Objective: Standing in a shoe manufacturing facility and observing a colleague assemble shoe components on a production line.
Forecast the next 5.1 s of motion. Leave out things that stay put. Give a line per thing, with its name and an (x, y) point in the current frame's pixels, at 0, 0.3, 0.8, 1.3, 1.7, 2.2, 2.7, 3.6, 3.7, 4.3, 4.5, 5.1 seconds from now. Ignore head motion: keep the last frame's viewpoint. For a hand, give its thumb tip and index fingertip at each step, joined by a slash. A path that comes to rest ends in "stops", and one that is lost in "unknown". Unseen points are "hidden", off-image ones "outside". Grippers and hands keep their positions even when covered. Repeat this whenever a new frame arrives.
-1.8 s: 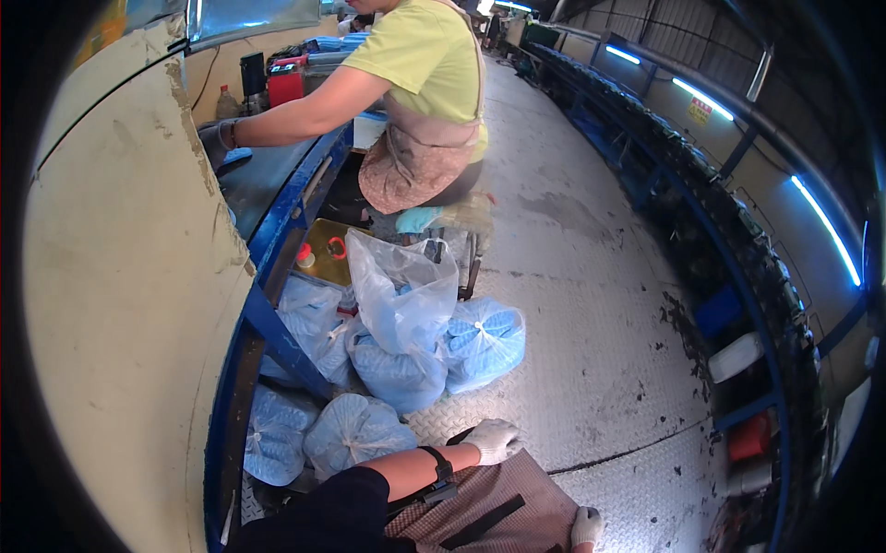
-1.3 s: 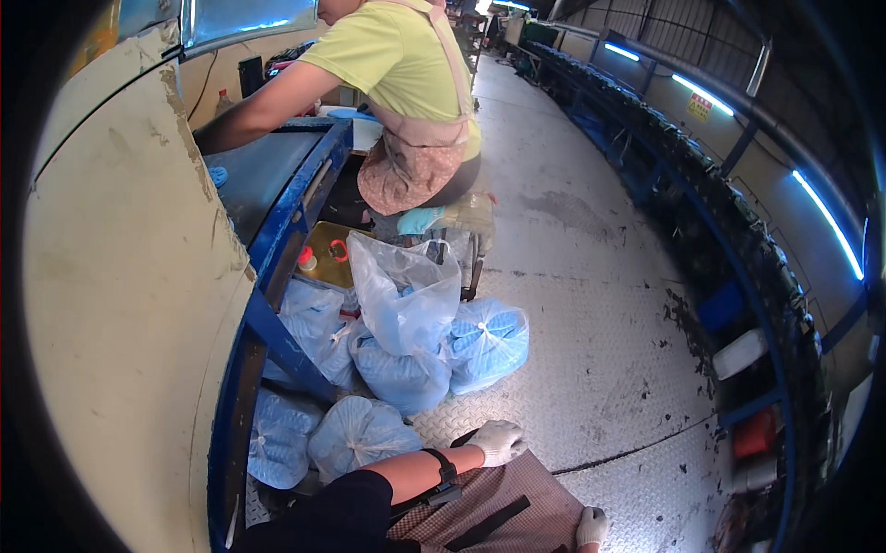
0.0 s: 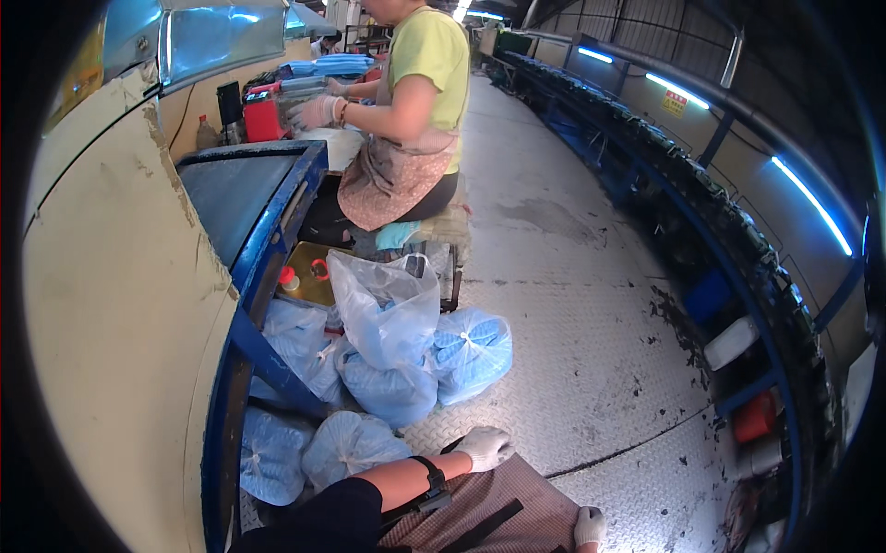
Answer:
left hand: (510, 444)/(503, 444) (511, 445)/(502, 446) (509, 446)/(501, 446) (516, 442)/(505, 443) (513, 444)/(501, 444) (512, 446)/(504, 445) (513, 445)/(503, 445) (510, 449)/(504, 445) (509, 449)/(503, 445) (507, 448)/(502, 445) (507, 448)/(502, 444) (421, 319)/(444, 349)

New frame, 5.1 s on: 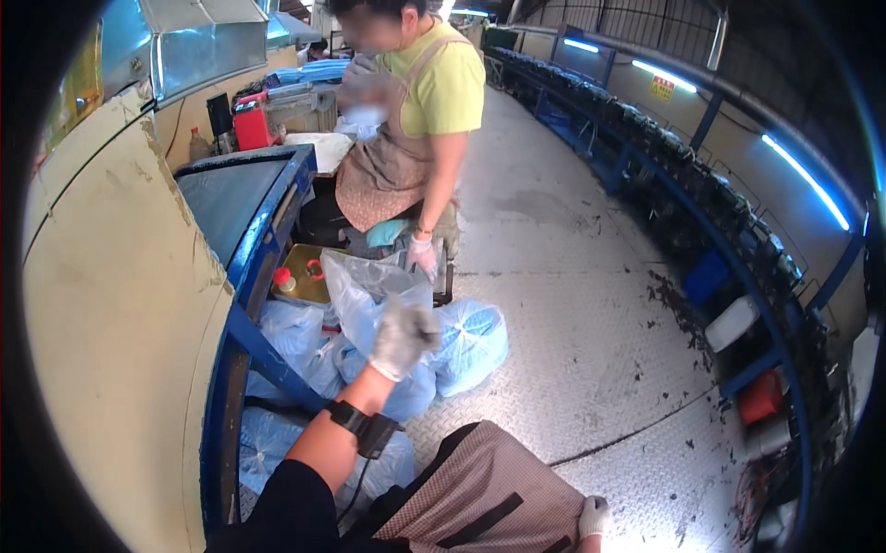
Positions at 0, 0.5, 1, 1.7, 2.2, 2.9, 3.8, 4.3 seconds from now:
left hand: (402, 311)/(426, 339) (341, 345)/(359, 373) (346, 329)/(363, 359) (351, 301)/(371, 348) (506, 415)/(492, 416) (504, 456)/(506, 438) stops

